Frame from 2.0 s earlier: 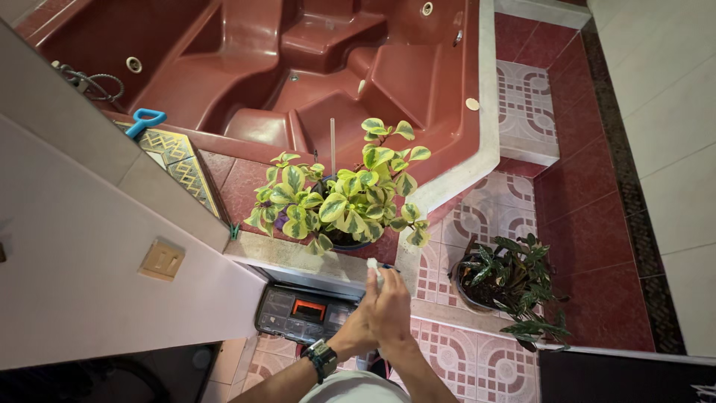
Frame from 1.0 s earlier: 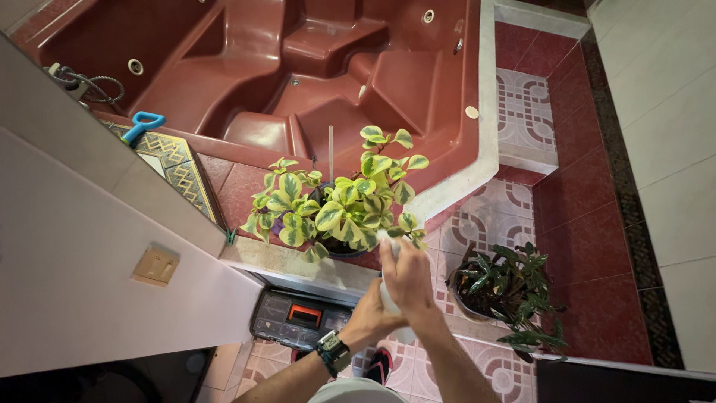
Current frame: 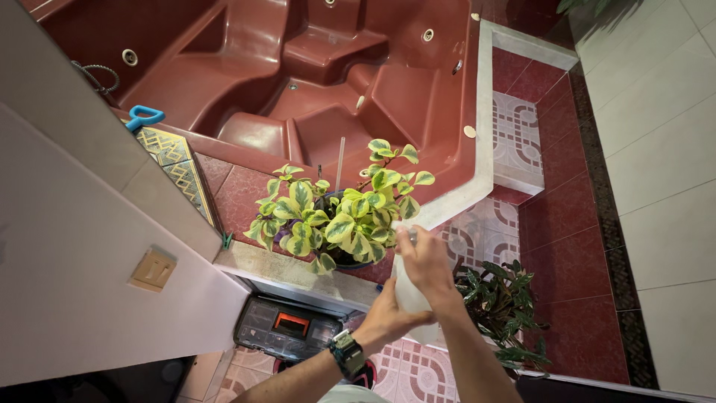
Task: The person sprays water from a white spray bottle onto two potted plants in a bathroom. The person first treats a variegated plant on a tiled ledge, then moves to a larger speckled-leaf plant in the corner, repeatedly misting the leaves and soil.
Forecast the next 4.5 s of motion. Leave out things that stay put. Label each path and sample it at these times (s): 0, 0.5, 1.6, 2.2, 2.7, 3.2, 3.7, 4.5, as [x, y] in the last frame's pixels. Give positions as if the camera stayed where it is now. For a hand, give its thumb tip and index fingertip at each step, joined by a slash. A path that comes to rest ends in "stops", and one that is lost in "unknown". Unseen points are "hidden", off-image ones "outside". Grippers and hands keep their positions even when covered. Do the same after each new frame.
white spray bottle: [408, 283] [413, 308] [410, 310] [415, 351] outside outside outside [689, 343]
left hand: [435, 318]/[406, 280] [436, 343]/[408, 300] [436, 343]/[406, 300] [438, 387]/[409, 329] outside outside outside [579, 358]/[566, 339]
right hand: [399, 227]/[400, 228] [404, 252]/[403, 260] [403, 254]/[398, 266] [412, 305]/[413, 308] outside outside outside [693, 336]/[691, 321]

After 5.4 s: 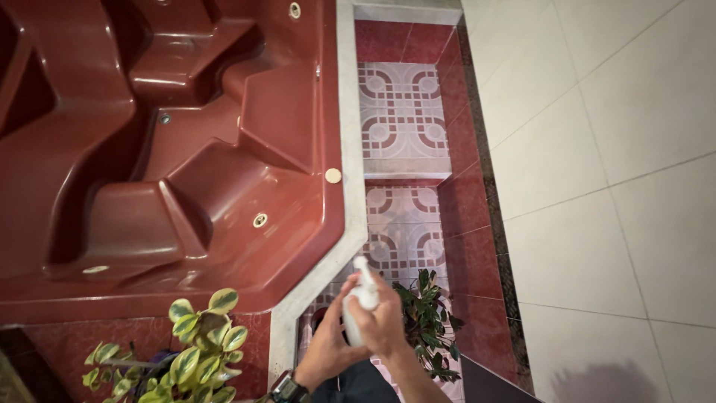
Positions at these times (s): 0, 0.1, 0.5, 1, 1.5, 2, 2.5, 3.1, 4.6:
white spray bottle: [359, 308] [357, 296] [376, 252] [471, 147] [557, 65] [562, 20] outside outside outside
left hand: [376, 352]/[348, 286] [379, 337]/[351, 276] [380, 299]/[362, 240] [432, 215]/[411, 177] [488, 126]/[466, 105] [494, 46]/[473, 33] outside outside outside
right hand: [354, 298]/[351, 279] [350, 286]/[345, 273] [369, 245]/[367, 233] [470, 140]/[470, 129] [557, 59]/[557, 45] [555, 15]/[560, 3] outside outside outside

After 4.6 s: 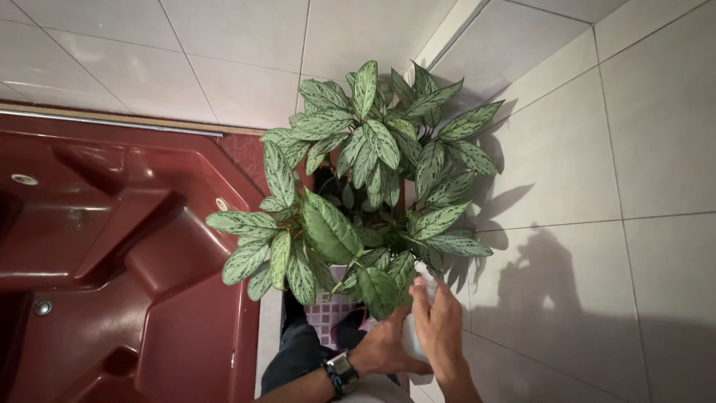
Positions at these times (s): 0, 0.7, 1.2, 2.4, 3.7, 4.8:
white spray bottle: [417, 319] [427, 266] [426, 229] [457, 199] [480, 261] [436, 370]
left hand: [426, 373]/[410, 309] [436, 312]/[420, 247] [434, 269]/[417, 213] [448, 245]/[439, 185] [469, 297]/[466, 239] outside/[433, 337]
right hand: [419, 281]/[420, 285] [441, 223]/[433, 234] [437, 181]/[434, 184] [479, 155]/[465, 161] [517, 218]/[506, 220] [457, 331]/[442, 337]

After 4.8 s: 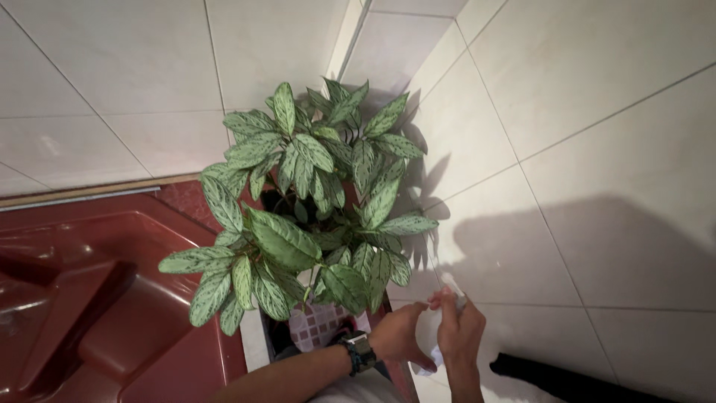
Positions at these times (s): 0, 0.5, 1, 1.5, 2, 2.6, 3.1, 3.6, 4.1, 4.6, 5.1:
white spray bottle: [434, 332] [439, 352] [445, 370] [438, 381] [427, 380] [417, 380] [390, 363] [350, 320] [315, 269] [282, 218] [253, 184]
left hand: [433, 368]/[425, 304] [435, 388]/[427, 325] outside/[431, 349] outside/[422, 368] outside/[410, 352] outside/[407, 363] outside/[379, 346] [369, 357]/[341, 303] [343, 304]/[311, 257] [316, 243]/[290, 211] [290, 213]/[256, 176]
right hand: [447, 288]/[434, 299] [454, 308]/[442, 316] [452, 324]/[442, 334] [433, 336]/[429, 350] [419, 345]/[413, 350] [404, 349]/[401, 354] [378, 330]/[371, 339] [339, 293]/[335, 299] [297, 251]/[295, 245] [246, 200]/[250, 200] [217, 161]/[231, 170]

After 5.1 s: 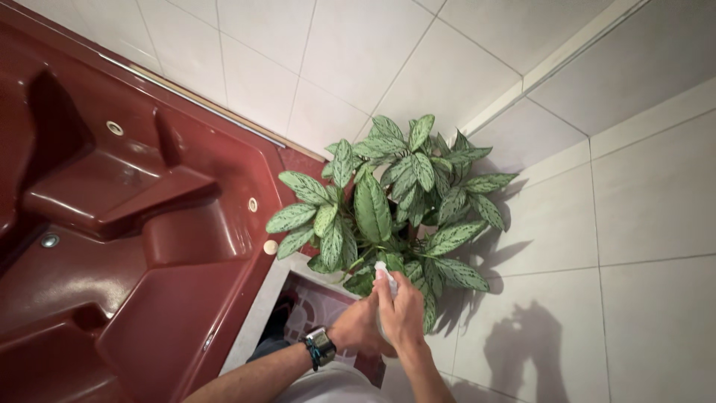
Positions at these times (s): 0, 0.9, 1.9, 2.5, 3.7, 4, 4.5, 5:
white spray bottle: [385, 305] [371, 275] [369, 265] [368, 265] [372, 265] [372, 256] [352, 252] [347, 250]
left hand: [394, 350]/[384, 290] [372, 316]/[372, 265] [372, 308]/[366, 254] [371, 307]/[368, 255] [370, 304]/[374, 251] [367, 287]/[371, 240] [378, 237]/[381, 225] [370, 239]/[372, 235]
right hand: [380, 275]/[379, 282] [372, 239]/[371, 248] [373, 229]/[371, 238] [374, 226]/[372, 240] [387, 230]/[381, 236] [353, 282]/[396, 249] [315, 271]/[364, 244] [319, 273]/[361, 243]

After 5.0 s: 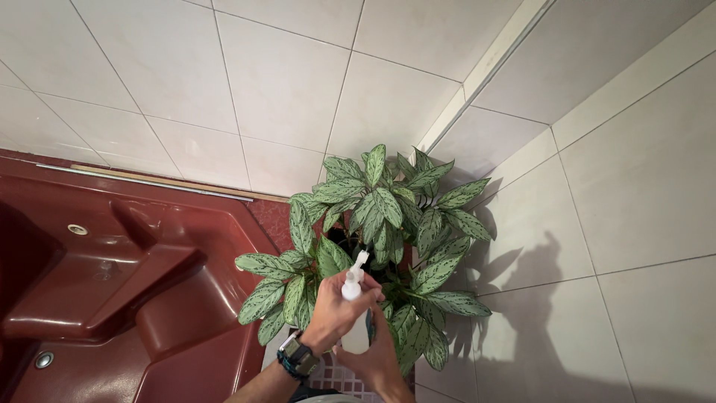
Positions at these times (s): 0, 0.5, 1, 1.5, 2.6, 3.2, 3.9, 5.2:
white spray bottle: [356, 313] [351, 320] [349, 325] [351, 326] [360, 345] [368, 388] [370, 388] [359, 375]
left hand: [374, 294]/[375, 289] [372, 291]/[361, 293] [364, 293]/[355, 300] [368, 295]/[359, 298] [387, 317]/[375, 322] [391, 362]/[384, 360] [386, 371]/[382, 348] [381, 359]/[380, 346]
right hand: [337, 349]/[367, 296] [333, 357]/[357, 307] [333, 363]/[361, 306] [333, 361]/[362, 307] [342, 384]/[375, 336] outside/[376, 379] outside/[376, 373] outside/[366, 374]

